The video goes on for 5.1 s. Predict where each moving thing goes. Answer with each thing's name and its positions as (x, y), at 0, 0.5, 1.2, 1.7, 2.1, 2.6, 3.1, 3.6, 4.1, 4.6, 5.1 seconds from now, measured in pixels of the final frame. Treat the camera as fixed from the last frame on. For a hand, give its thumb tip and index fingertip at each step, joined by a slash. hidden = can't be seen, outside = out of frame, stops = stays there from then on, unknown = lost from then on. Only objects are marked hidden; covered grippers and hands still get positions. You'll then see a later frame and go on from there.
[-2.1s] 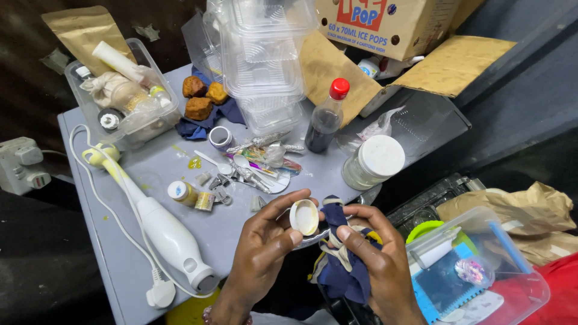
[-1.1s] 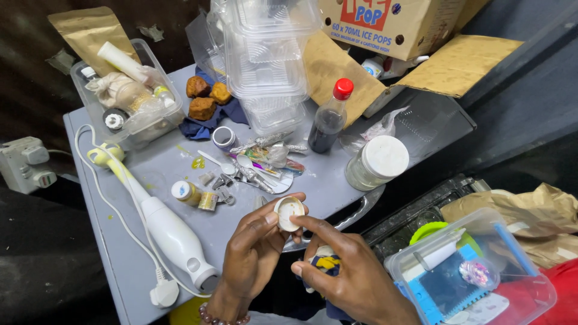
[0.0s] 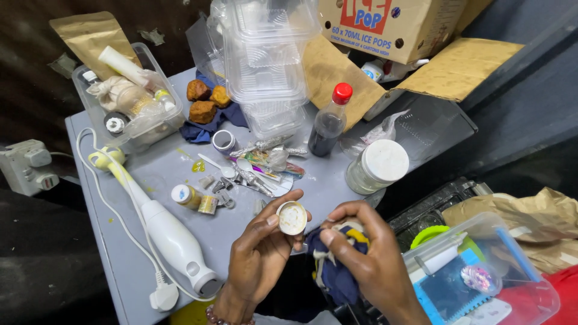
small white jar lid: (292, 218) (301, 223) (306, 227) (296, 220) (296, 227) (293, 221) (299, 228) (292, 231) (297, 228) (286, 227) (299, 238)
navy, yellow and white cloth: (336, 262) (322, 247) (328, 237) (318, 243) (320, 242) (318, 250) (323, 249) (319, 239) (316, 253) (312, 245) (314, 259)
left hand: (276, 217)/(301, 192) (297, 228)/(308, 201) (305, 235)/(315, 208) (290, 226)/(302, 201) (293, 234)/(308, 207) (289, 226)/(300, 202) (304, 244)/(302, 203) (280, 223)/(303, 211) (300, 242)/(301, 209) (286, 233)/(290, 209) (303, 252)/(305, 213)
right hand: (326, 232)/(331, 221) (315, 246)/(303, 218) (312, 218)/(325, 219) (305, 235)/(298, 224) (298, 233)/(299, 221) (300, 235)/(294, 220) (306, 217)/(312, 222) (300, 230)/(301, 216) (304, 220)/(302, 216) (293, 229)/(290, 221) (301, 221)/(308, 227)

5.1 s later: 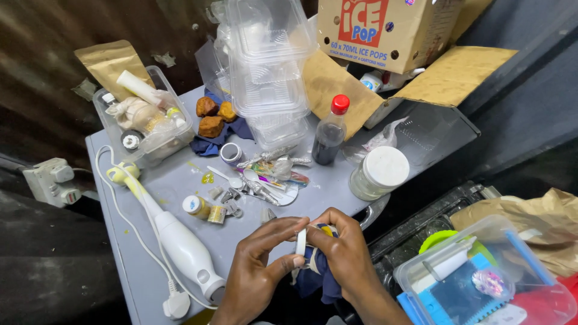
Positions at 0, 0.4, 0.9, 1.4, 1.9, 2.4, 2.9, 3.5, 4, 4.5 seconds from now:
small white jar lid: (302, 243) (270, 225) (288, 234) (293, 228) (277, 217) (284, 212) (375, 231) (463, 283) stops
navy, yellow and white cloth: (319, 265) (328, 258) (318, 273) (317, 264) (336, 261) (341, 270) (367, 299) (383, 302) (322, 230) (328, 236)
left hand: (307, 257)/(308, 220) (262, 240)/(268, 204) (282, 251)/(288, 216) (290, 246)/(295, 212) (270, 238)/(275, 195) (280, 227)/(285, 194) (402, 246)/(412, 214) (423, 239)/(408, 245) (316, 251)/(318, 230) (240, 216)/(241, 208)
right hand: (305, 228)/(312, 234) (314, 224)/(316, 222) (297, 253)/(288, 246) (304, 244)/(290, 235) (336, 235)/(322, 237) (342, 224)/(328, 228) (371, 257)/(366, 248) (387, 262)/(385, 256) (322, 247)/(330, 202) (332, 209)/(329, 205)

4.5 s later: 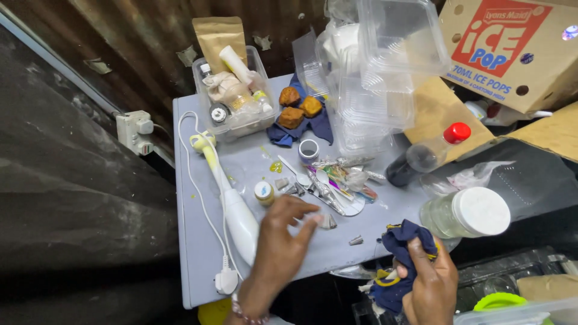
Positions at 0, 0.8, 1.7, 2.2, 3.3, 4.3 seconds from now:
navy, yellow and white cloth: (400, 264) (401, 253) (365, 237) (400, 233) (391, 262) (438, 251)
small gold bottle with white cap: (265, 192) (287, 184) (345, 223) (380, 242) hidden (350, 252)
left hand: (321, 218)/(322, 210) (291, 191)/(287, 179) (339, 239)/(348, 205) (404, 260)/(396, 223) (378, 266)/(378, 264) (372, 264)/(372, 244)
right hand: (413, 237)/(408, 231) (433, 250)/(415, 216) (377, 237)/(377, 205) (410, 231)/(389, 225) (384, 258)/(390, 244) (453, 215)/(463, 216)

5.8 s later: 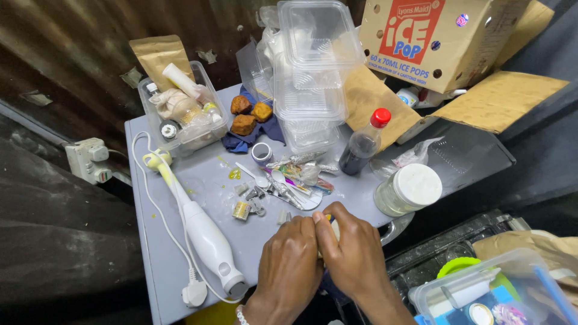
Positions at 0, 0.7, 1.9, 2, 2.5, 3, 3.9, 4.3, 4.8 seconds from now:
navy, yellow and white cloth: (331, 248) (339, 220) (371, 282) (376, 298) hidden hidden (337, 245) (335, 252) (345, 257)
small gold bottle with white cap: hidden (311, 235) (343, 211) (358, 210) (487, 317) outside stops
left hand: (314, 243)/(312, 233) (307, 212)/(312, 213) (343, 195)/(362, 194) (374, 202)/(388, 199) outside/(518, 316) outside/(543, 322) (305, 218)/(310, 203) (280, 201)/(297, 175) (298, 173)/(302, 170)
right hand: (318, 216)/(321, 221) (368, 199)/(361, 186) (382, 252)/(367, 253) (389, 263)/(374, 259) (401, 314)/(400, 294) outside (344, 230)/(343, 218) (343, 235)/(345, 229) (352, 241)/(358, 233)

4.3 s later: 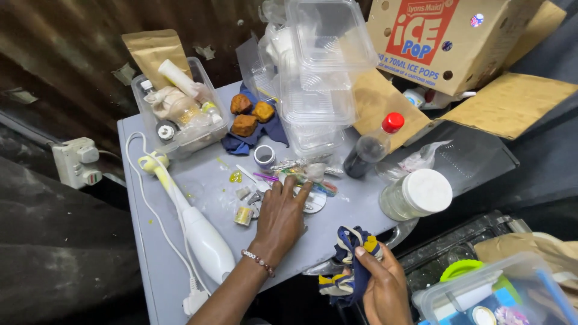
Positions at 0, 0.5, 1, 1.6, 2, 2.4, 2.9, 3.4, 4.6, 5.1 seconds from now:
navy, yellow and white cloth: (351, 264) (362, 270) (385, 278) (400, 217) (364, 248) (388, 215) (356, 272) (388, 285) (358, 269) (377, 261)
packet of colourful candles: (312, 180) (323, 181) (352, 175) (379, 242) (357, 214) (363, 207) (494, 262) outside outside outside
foil-wrapped cone: (327, 170) (327, 170) (327, 170) (327, 170) (327, 170) (327, 170) (327, 170) (327, 170) (327, 170) (336, 178)
left hand: (291, 209)/(308, 181) (310, 179)/(313, 175) (338, 168)/(336, 168) (387, 250)/(389, 251) (347, 219)/(353, 225) (379, 220)/(381, 208) (498, 284)/(478, 273) outside (318, 187)/(323, 171) (344, 178)/(346, 170)
right hand: (360, 246)/(361, 239) (370, 253)/(374, 244) (402, 264)/(393, 250) (394, 220)/(403, 198) (370, 255)/(365, 226) (395, 248)/(379, 217) (363, 324)/(374, 321) outside/(387, 323) (374, 253)/(360, 245) (400, 255)/(391, 248)

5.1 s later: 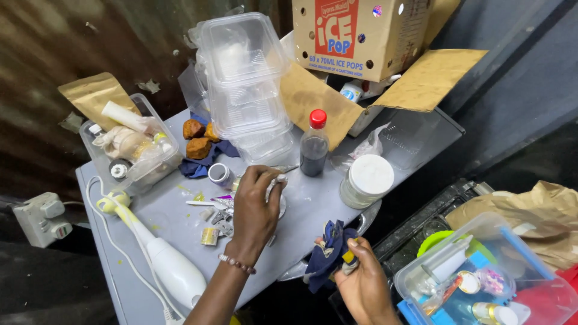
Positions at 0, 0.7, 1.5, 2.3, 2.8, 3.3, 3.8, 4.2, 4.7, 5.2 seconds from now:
navy, yellow and white cloth: (331, 254) (309, 241) (321, 241) (325, 222) (330, 236) (347, 237) (410, 257) outside (407, 313) (330, 288)
foil-wrapped cone: (275, 183) (278, 220) (299, 215) (315, 228) (312, 223) (322, 230) (365, 229) (469, 257) (463, 271) (463, 271)
left hand: (281, 182)/(283, 173) (287, 220)/(289, 217) (305, 231)/(296, 208) (303, 240)/(306, 231) (311, 241)/(310, 212) (329, 242)/(328, 212) (388, 245)/(389, 223) (491, 275)/(487, 266) (450, 258)/(466, 239) (263, 188)/(271, 182)
right hand: (351, 243)/(343, 238) (298, 220)/(299, 228) (312, 215)/(316, 235) (311, 224)/(313, 207) (340, 208)/(318, 199) (342, 210)/(344, 196) (435, 231)/(430, 230) (414, 286)/(409, 273) (420, 276)/(411, 261) (336, 253)/(329, 254)

